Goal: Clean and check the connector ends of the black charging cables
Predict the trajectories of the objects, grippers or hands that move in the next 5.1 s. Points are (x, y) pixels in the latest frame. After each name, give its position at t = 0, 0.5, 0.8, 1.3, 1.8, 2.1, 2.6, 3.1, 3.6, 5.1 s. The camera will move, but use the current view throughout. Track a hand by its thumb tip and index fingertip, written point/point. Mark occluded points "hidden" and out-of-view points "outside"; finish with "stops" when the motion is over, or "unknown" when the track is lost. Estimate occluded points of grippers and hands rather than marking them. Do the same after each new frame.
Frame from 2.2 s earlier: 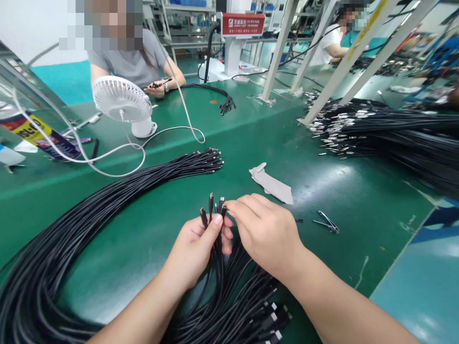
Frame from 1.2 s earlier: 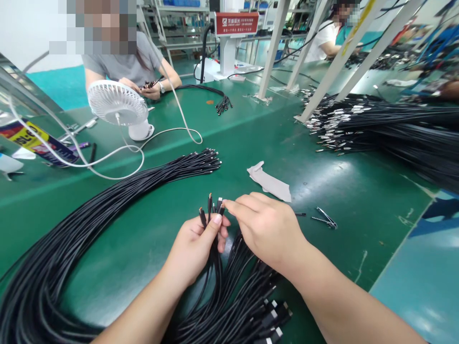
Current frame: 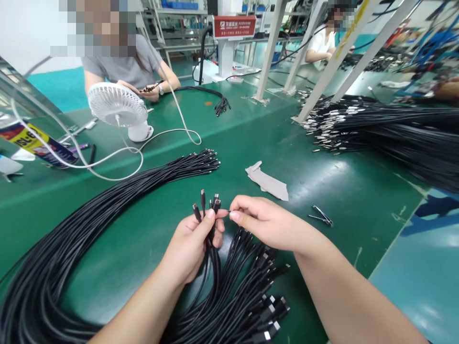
small bunch of black charging cables: (209, 226) (208, 226) (213, 231) (220, 231) (213, 228) stops
thin black pick tool: hidden (247, 208) (243, 207) (248, 208) (258, 212) (264, 213) (264, 213) (266, 212) (267, 210) (251, 208)
left hand: (220, 211)/(228, 214) (218, 209)/(226, 214) (224, 217)/(231, 235) (233, 219)/(240, 230) (224, 213)/(232, 226) stops
right hand: (231, 214)/(236, 221) (230, 212)/(233, 216) (223, 210)/(217, 210) (233, 205)/(237, 220) (235, 208)/(228, 212) (234, 210)/(228, 216) (236, 211)/(228, 215) (236, 210)/(224, 206) (242, 208)/(225, 202) (236, 208)/(234, 212)

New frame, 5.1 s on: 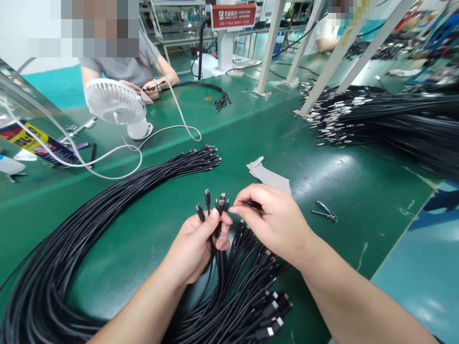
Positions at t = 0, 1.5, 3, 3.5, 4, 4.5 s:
small bunch of black charging cables: (212, 226) (213, 227) (222, 229) (217, 231) stops
thin black pick tool: (252, 204) (253, 202) (255, 202) (249, 208) (263, 207) (267, 207)
left hand: (224, 210)/(232, 223) (231, 218)/(223, 236) (234, 220)/(234, 242) (228, 215)/(234, 231) (224, 215)/(232, 221) (228, 215)/(228, 238)
right hand: (236, 205)/(235, 209) (241, 202)/(232, 205) (229, 203)/(230, 209) (227, 211)/(226, 212) (241, 207)/(225, 207) (237, 211)/(228, 210)

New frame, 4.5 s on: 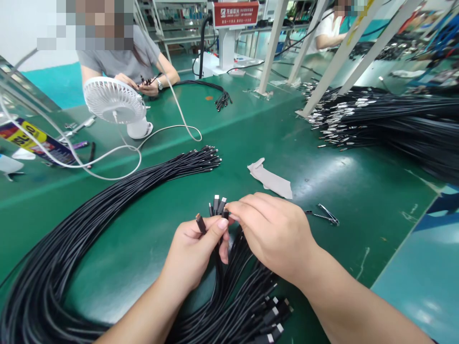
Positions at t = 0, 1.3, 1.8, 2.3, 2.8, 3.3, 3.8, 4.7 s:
thin black pick tool: (268, 211) (272, 211) (270, 211) (272, 208) (269, 208) (255, 209) (254, 205) (257, 201)
left hand: (228, 219)/(228, 242) (230, 214)/(229, 238) (232, 216)/(228, 239) (232, 215)/(228, 236) (230, 214)/(230, 228) (236, 218)/(233, 228) (235, 217)/(233, 228) (237, 217)/(236, 225)
right hand: (238, 215)/(228, 213) (241, 211)/(229, 208) (239, 210)/(230, 211) (243, 209)/(229, 206) (242, 208)/(229, 206) (237, 208)/(230, 213) (243, 206)/(234, 206) (245, 202)/(241, 206)

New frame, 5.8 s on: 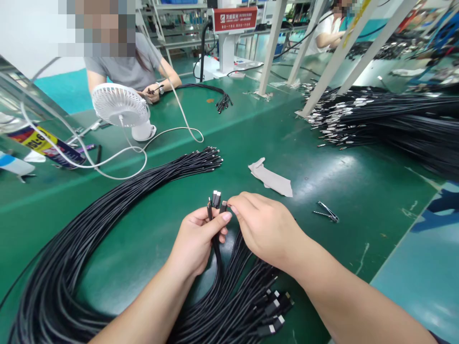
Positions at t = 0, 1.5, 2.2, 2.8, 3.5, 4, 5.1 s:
thin black pick tool: hidden (269, 207) (268, 206) (268, 207) (248, 199) (251, 196) (252, 199)
right hand: (238, 209)/(232, 217) (240, 208)/(229, 204) (240, 207)/(229, 206) (241, 205)/(230, 205) (242, 198)/(236, 202) (246, 195)/(236, 192) (241, 199)/(235, 205)

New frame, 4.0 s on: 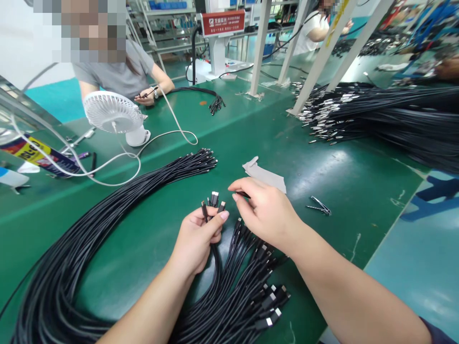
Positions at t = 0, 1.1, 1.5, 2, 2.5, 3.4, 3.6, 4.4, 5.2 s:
thin black pick tool: (244, 195) (245, 198) (240, 199) (240, 200) (244, 204) (241, 201) (241, 202) (243, 200) (242, 204)
left hand: (231, 213)/(220, 217) (231, 216)/(220, 217) (231, 215)/(222, 218) (220, 206)/(225, 221) (222, 210)/(224, 228) (225, 208)/(229, 220) (227, 209)/(230, 219) (225, 209)/(230, 222) (232, 213)/(231, 221)
right hand: (239, 194)/(230, 192) (235, 199)/(229, 204) (229, 198)/(229, 205) (228, 201)/(221, 205) (227, 204)/(224, 211) (230, 201)/(221, 204) (230, 203)/(221, 206) (236, 200)/(230, 203) (235, 204)/(228, 209)

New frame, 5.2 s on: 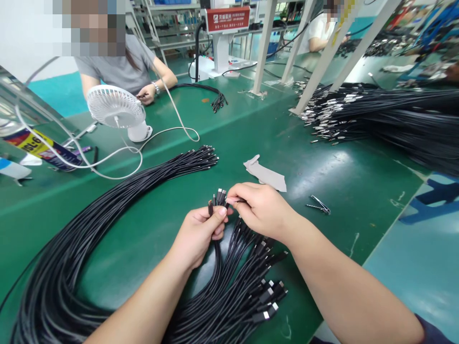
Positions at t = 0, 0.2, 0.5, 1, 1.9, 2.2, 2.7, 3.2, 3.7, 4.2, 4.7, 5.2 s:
thin black pick tool: (242, 201) (247, 193) (249, 189) (254, 202) (256, 199) (256, 199) (258, 198) (257, 198) (257, 199) (242, 199) (245, 196) (241, 200)
left hand: (232, 208)/(230, 217) (228, 207)/(231, 216) (225, 206)/(228, 213) (224, 208)/(224, 214) (227, 209)/(224, 215) (227, 209)/(224, 216) (225, 207)/(226, 214) (224, 204)/(228, 212) (221, 203)/(224, 215) (225, 204)/(227, 217) (227, 204)/(229, 217) (230, 209)/(230, 219)
right hand: (235, 200)/(228, 205) (235, 190)/(239, 201) (238, 186)/(234, 175) (233, 200)/(223, 206) (230, 201)/(221, 202) (229, 202)/(222, 201) (231, 200)/(222, 201) (231, 199)/(222, 200) (231, 201)/(221, 200) (230, 201)/(224, 205) (236, 197)/(229, 199) (234, 201)/(228, 205)

